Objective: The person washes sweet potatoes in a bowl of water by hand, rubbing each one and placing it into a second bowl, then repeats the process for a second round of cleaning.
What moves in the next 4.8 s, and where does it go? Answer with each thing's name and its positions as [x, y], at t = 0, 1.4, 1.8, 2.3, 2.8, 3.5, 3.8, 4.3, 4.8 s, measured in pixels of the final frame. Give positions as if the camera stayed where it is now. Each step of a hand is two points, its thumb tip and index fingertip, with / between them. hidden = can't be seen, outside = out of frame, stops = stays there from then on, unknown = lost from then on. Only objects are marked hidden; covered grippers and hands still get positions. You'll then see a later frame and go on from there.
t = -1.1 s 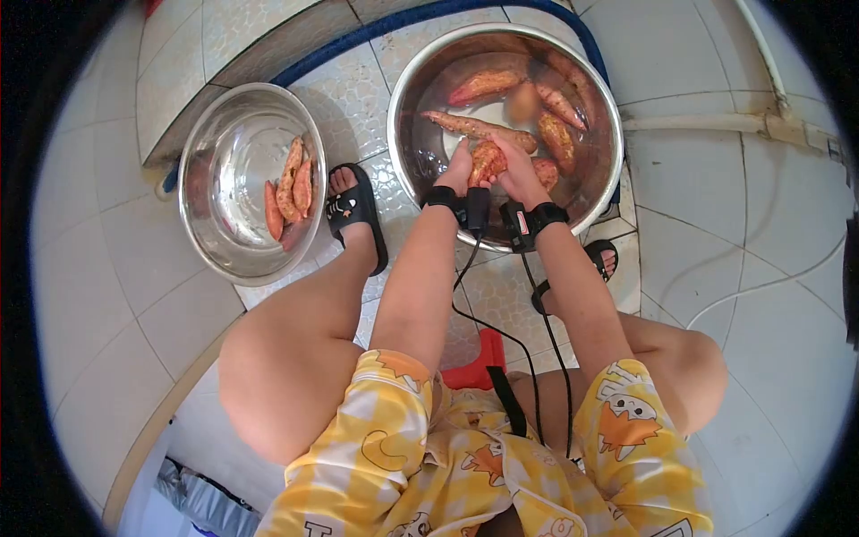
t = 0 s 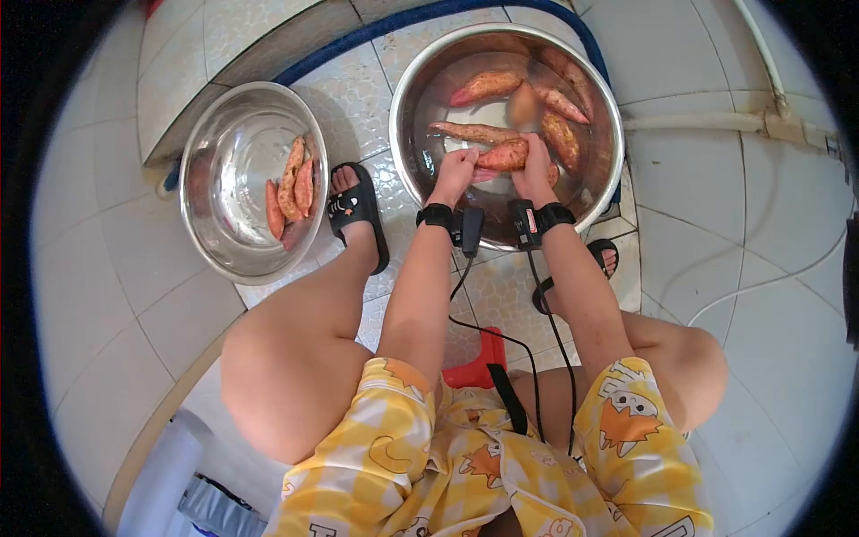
reddish-orange sweet potato: [502, 157] [494, 162] [489, 170] [488, 173] [491, 174] [499, 168] [492, 171] [492, 171] [484, 172]
left hand: [475, 146]/[489, 156] [459, 136]/[466, 138] [452, 147]/[464, 147] [455, 150]/[464, 151] [458, 150]/[469, 152] [488, 150]/[478, 143] [474, 152]/[471, 152] [482, 158]/[480, 151] [482, 157]/[462, 157]
right hand: [526, 134]/[525, 134] [514, 153]/[514, 145] [508, 158]/[511, 151] [498, 161]/[499, 153] [503, 160]/[501, 154] [516, 154]/[512, 150] [505, 157]/[504, 151] [503, 158]/[501, 152] [493, 160]/[493, 162]

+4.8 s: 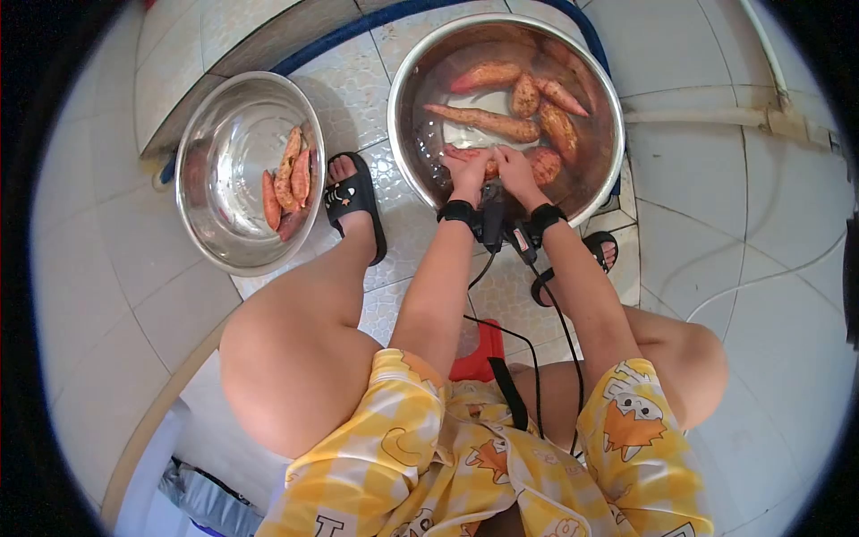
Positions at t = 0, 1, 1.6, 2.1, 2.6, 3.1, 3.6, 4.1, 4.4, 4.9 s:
reddish-orange sweet potato: [483, 162] [484, 157] [492, 161] [525, 141] [613, 128] [610, 124] [569, 123] [561, 118] [552, 110] [540, 114]
left hand: [482, 148]/[461, 147] [457, 130]/[466, 139] [462, 120]/[485, 138] [535, 123]/[507, 96] [627, 93]/[603, 93] [623, 119]/[614, 119] [583, 102]/[576, 98] [575, 117]/[565, 96] [560, 119]/[557, 90] [540, 125]/[533, 97]
right hand: [493, 151]/[493, 153] [502, 157]/[501, 161] [507, 184]/[520, 158] [520, 187]/[531, 135] [619, 211]/[629, 117] [609, 172]/[621, 97] [581, 179]/[583, 114] [568, 168]/[568, 115] [554, 164]/[561, 108] [540, 177]/[550, 117]

